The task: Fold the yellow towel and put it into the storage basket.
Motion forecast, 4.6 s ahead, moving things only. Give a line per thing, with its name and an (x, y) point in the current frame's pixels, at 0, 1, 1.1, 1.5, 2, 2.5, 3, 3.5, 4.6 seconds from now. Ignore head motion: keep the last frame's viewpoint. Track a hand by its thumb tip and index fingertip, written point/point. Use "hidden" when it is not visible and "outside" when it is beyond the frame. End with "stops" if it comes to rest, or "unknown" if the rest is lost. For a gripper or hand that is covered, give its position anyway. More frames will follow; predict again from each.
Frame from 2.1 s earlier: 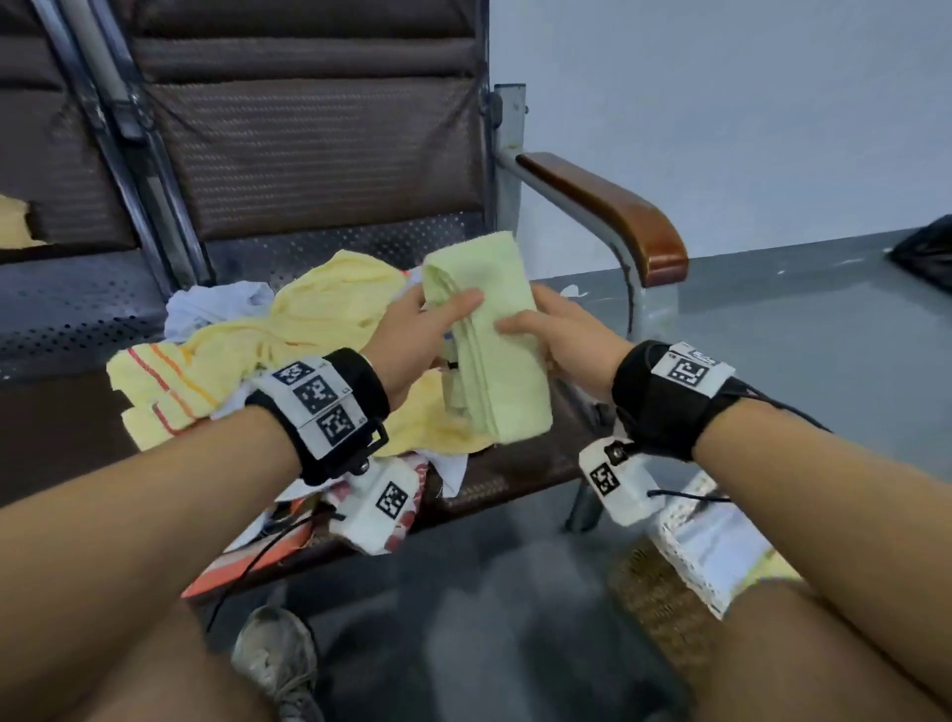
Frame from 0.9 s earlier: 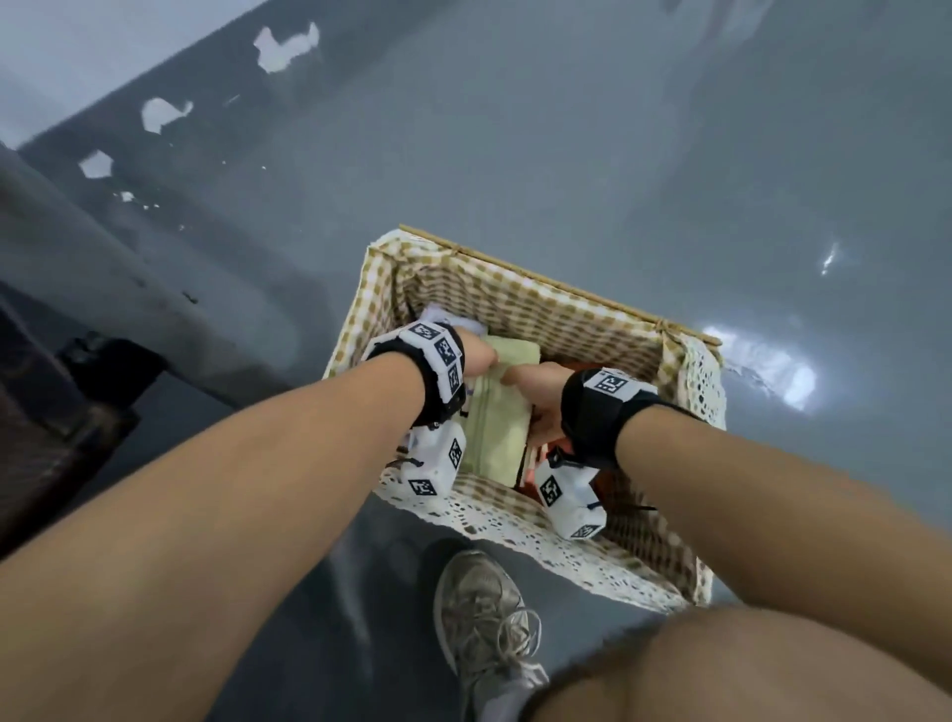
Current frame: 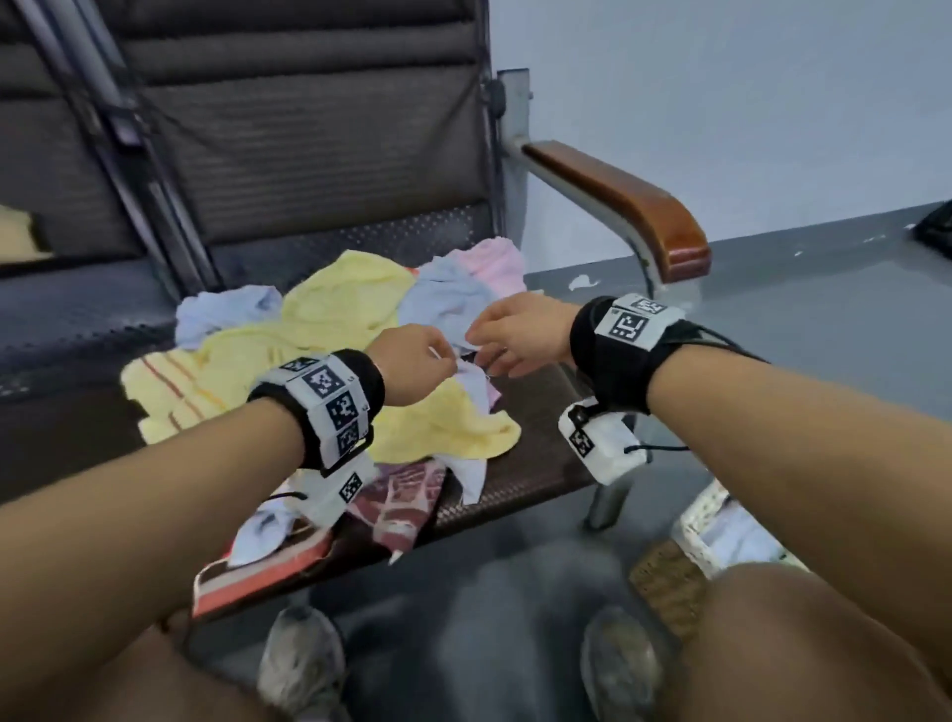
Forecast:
yellow towel with orange stripes: (245, 369) (418, 389) (423, 386) (413, 381) (391, 401) (436, 379) (436, 361) (421, 351) (416, 356)
left hand: (453, 360)/(452, 362) (382, 357)/(362, 373) (414, 348)/(400, 363) (389, 406)/(378, 397) (384, 324)/(381, 358) (425, 353)/(396, 335) (416, 311)/(358, 341) (367, 270)/(384, 264) (336, 304)/(345, 293)
right hand: (469, 336)/(469, 345) (505, 313)/(501, 322) (493, 349)/(494, 320) (473, 307)/(467, 315) (392, 403)/(395, 353) (424, 300)/(438, 313) (455, 264)/(476, 297) (447, 330)/(418, 349) (478, 292)/(485, 318)

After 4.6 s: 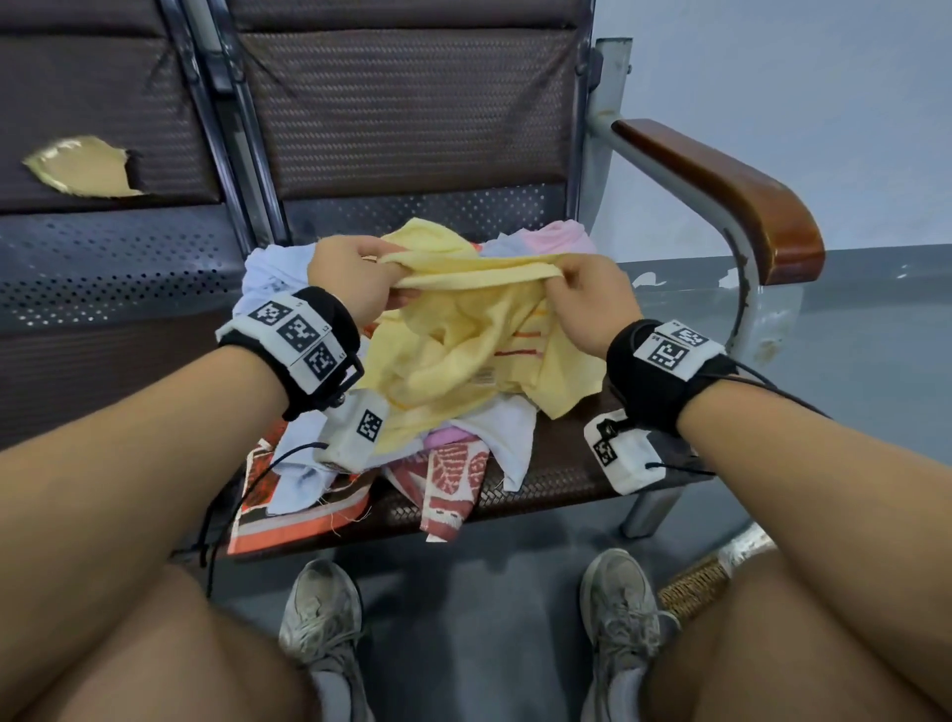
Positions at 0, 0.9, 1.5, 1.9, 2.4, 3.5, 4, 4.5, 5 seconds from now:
yellow towel with orange stripes: (469, 335) (455, 346) (469, 330) (462, 242) (457, 254) (528, 287) (507, 119) (494, 410) (492, 362)
left hand: (404, 268)/(415, 258) (344, 259)/(363, 240) (360, 256)/(334, 281) (306, 109)/(332, 128) (323, 40)/(318, 69) (485, 81)/(491, 113) (448, 65)/(458, 79) (439, 417)/(438, 435) (444, 291)/(443, 312)
right hand: (552, 272)/(557, 301) (535, 324)/(558, 342) (592, 266)/(572, 280) (575, 110)/(621, 157) (585, 108)/(607, 159) (547, 154)/(553, 173) (567, 86)/(565, 116) (559, 422)/(562, 425) (542, 324)/(546, 329)

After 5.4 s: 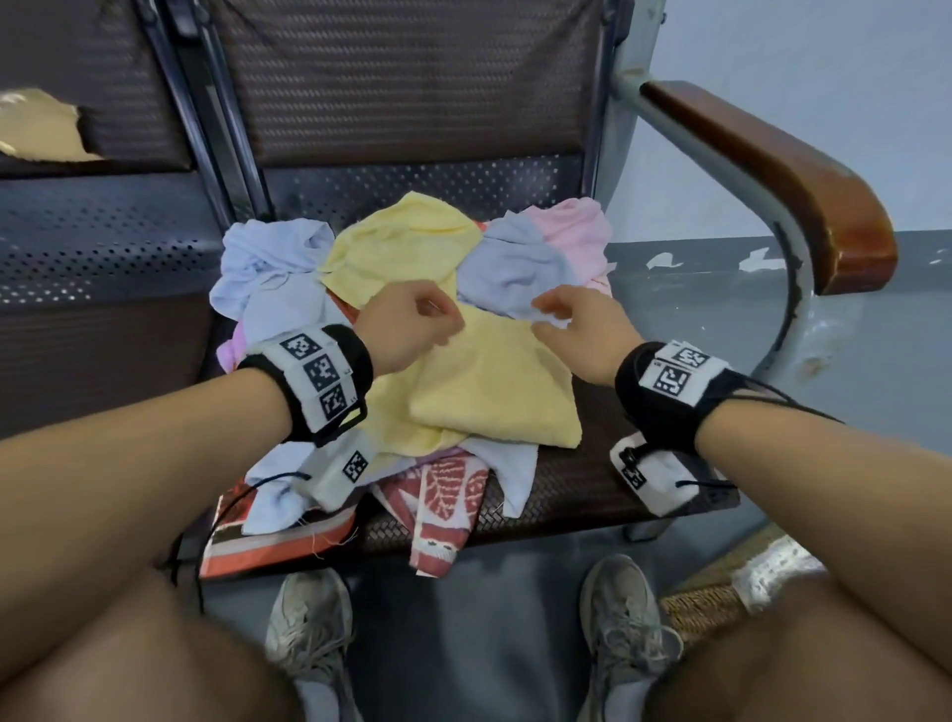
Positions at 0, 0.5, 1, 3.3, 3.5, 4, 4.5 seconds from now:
yellow towel with orange stripes: (498, 380) (495, 378) (494, 395) (902, 707) (916, 705) (916, 705) hidden
plain yellow towel: (402, 260) (402, 260) (402, 260) (402, 260) (402, 260) (402, 260) (410, 315)
left hand: (458, 324)/(456, 319) (455, 376)/(448, 386) (444, 347)/(425, 324) (908, 650)/(869, 636) (932, 606)/(902, 599) (689, 405)/(691, 400) (431, 435)/(415, 379)
right hand: (536, 324)/(534, 308) (529, 438)/(517, 387) (544, 369)/(576, 386) (924, 681)/(914, 701) outside (691, 409)/(691, 416) (472, 394)/(489, 385)

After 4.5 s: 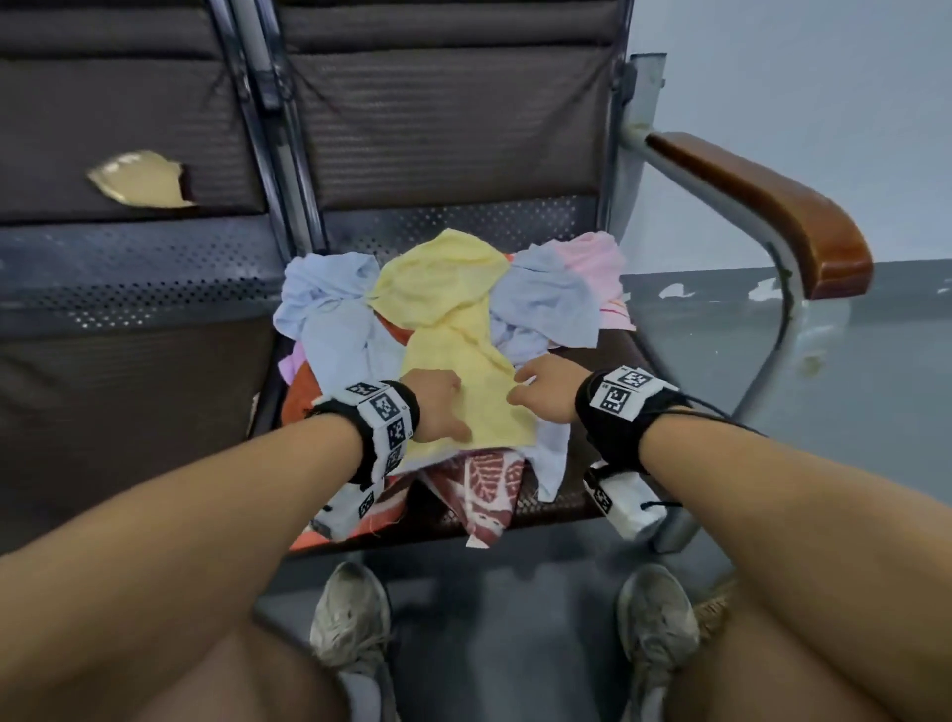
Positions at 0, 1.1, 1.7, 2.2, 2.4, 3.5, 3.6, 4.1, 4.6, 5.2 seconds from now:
plain yellow towel: (449, 330) (508, 370) (540, 353) (557, 327) (537, 328) (526, 349) (522, 352) (524, 345) (528, 348) (514, 343)
left hand: (473, 430)/(456, 384) (473, 345)/(470, 340) (532, 331)/(502, 312) (478, 265)/(451, 280) (456, 254)/(474, 264) (481, 253)/(516, 269) (489, 252)/(524, 264) (438, 248)/(448, 283) (415, 268)/(424, 254) (403, 252)/(407, 269)
right hand: (508, 393)/(522, 389) (551, 330)/(530, 346) (601, 291)/(570, 275) (606, 270)/(639, 309) (594, 295)/(587, 292) (548, 278)/(563, 315) (539, 313)/(547, 321) (575, 319)/(596, 341) (586, 350)/(608, 364) (588, 370)/(615, 385)

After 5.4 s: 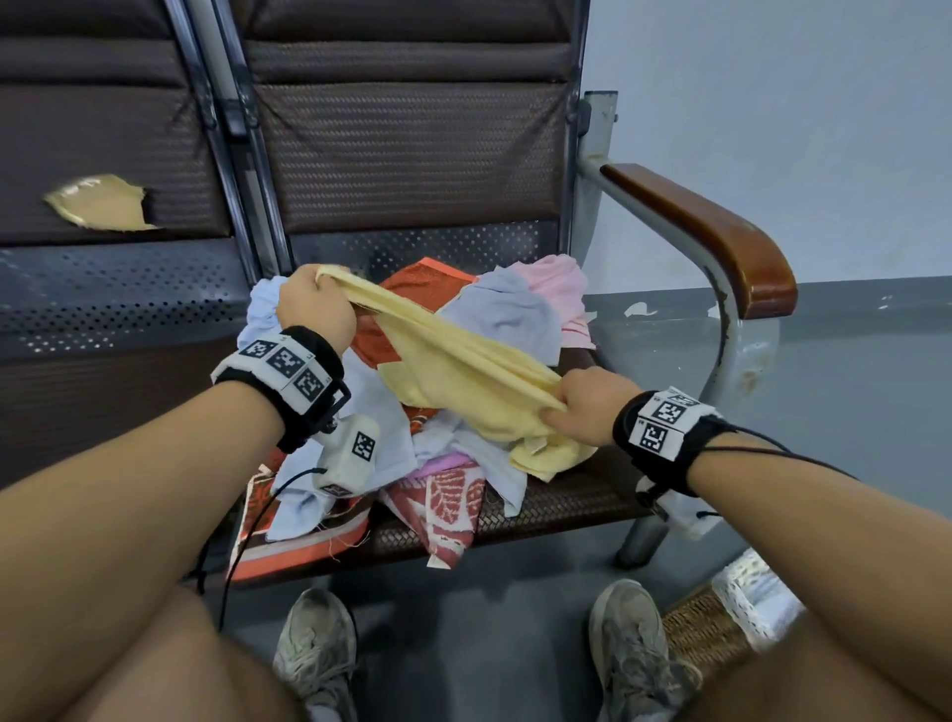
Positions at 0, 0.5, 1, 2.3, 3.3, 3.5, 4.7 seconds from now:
plain yellow towel: (464, 369) (474, 346) (464, 314) (490, 301) (498, 273) (503, 167) (497, 386)
left hand: (327, 276)/(342, 279) (320, 285)/(327, 285) (293, 248)/(317, 225) (496, 155)/(510, 187) (465, 117)/(457, 129) (452, 55)/(437, 67) (448, 331)/(444, 328)
right hand: (538, 408)/(571, 417) (574, 343)/(595, 364) (588, 265)/(599, 298) (521, 148)/(519, 174) (548, 162)/(565, 170) (569, 77)/(570, 90) (547, 345)/(551, 350)

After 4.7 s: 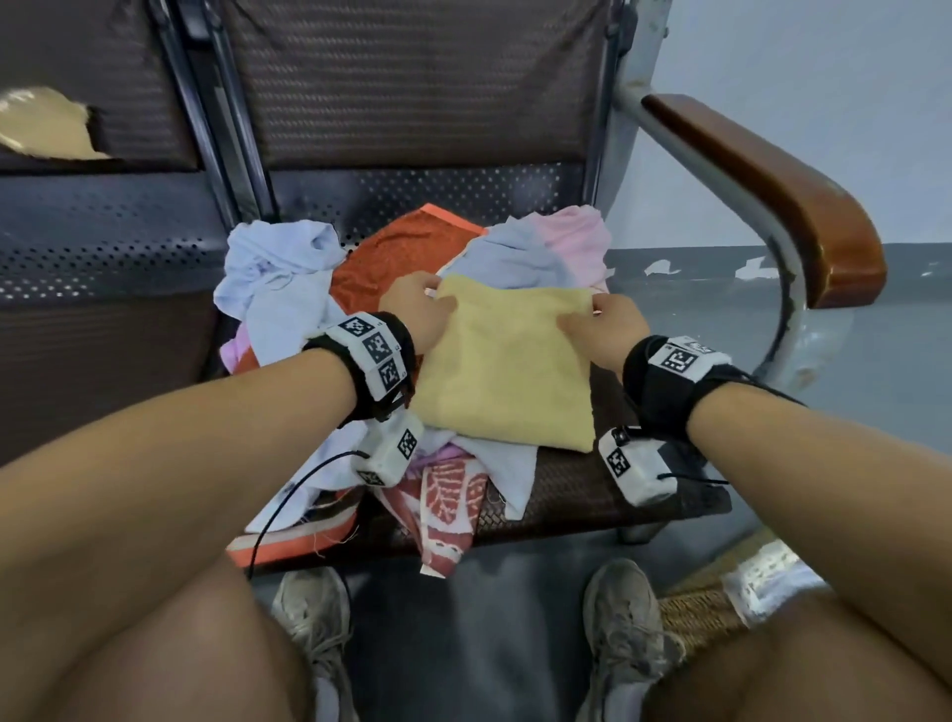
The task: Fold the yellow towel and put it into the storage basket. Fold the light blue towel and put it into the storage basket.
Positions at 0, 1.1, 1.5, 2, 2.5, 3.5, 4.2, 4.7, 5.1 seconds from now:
plain yellow towel: (506, 363) (537, 412) (555, 399) (502, 369) (782, 479) (835, 631) (945, 701) hidden hidden
light blue towel: (509, 260) (509, 260) (509, 260) (509, 260) (509, 260) (509, 260) (509, 260) (490, 355) (487, 325)
left hand: (452, 299)/(448, 293) (477, 374)/(458, 382) (493, 423)/(509, 370) (488, 347)/(461, 308) (730, 353)/(718, 351) (828, 596)/(793, 569) (688, 423)/(672, 428) (464, 445)/(454, 420) (477, 441)/(467, 369)
right hand: (566, 319)/(569, 324) (589, 379)/(590, 399) (585, 357)/(585, 363) (527, 373)/(535, 357) (738, 388)/(702, 377) (845, 605)/(828, 614) (708, 424)/(697, 432) (482, 434)/(494, 381) (506, 336)/(521, 366)

